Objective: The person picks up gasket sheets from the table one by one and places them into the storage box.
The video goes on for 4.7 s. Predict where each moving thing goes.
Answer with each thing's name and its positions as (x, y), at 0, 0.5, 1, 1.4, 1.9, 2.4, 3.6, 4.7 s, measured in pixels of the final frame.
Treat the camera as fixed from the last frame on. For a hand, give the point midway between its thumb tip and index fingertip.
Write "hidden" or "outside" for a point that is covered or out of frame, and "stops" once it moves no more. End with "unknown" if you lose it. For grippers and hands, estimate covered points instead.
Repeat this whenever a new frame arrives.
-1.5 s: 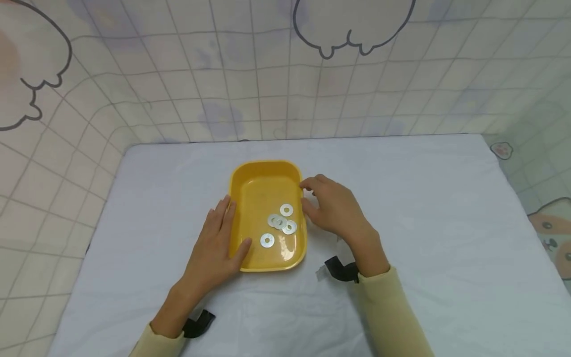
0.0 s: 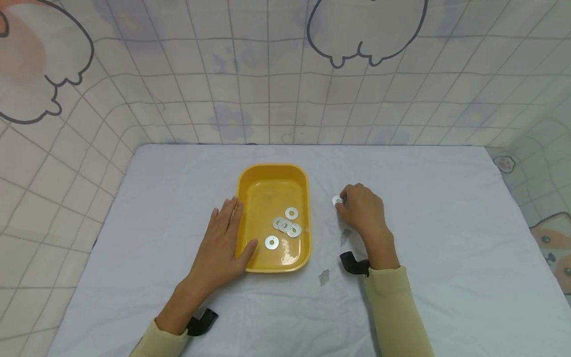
silver metal gasket washer: (338, 201) (335, 201) (335, 202) (335, 203) (336, 205) (337, 207) (334, 207) (314, 200)
right hand: (338, 200) (334, 200) (334, 202) (335, 203) (336, 207) (339, 210) (332, 210) (311, 202)

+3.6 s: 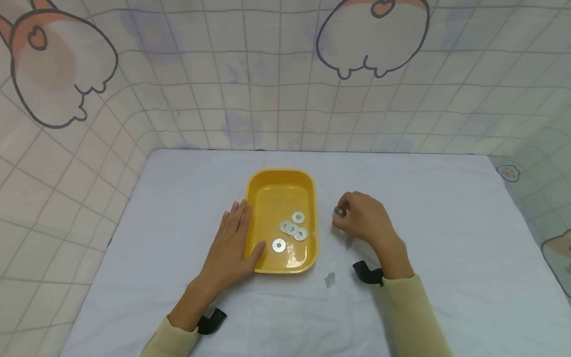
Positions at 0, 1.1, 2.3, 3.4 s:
silver metal gasket washer: (340, 211) (321, 204) (300, 210) (295, 213)
right hand: (337, 214) (317, 205) (300, 211) (296, 213)

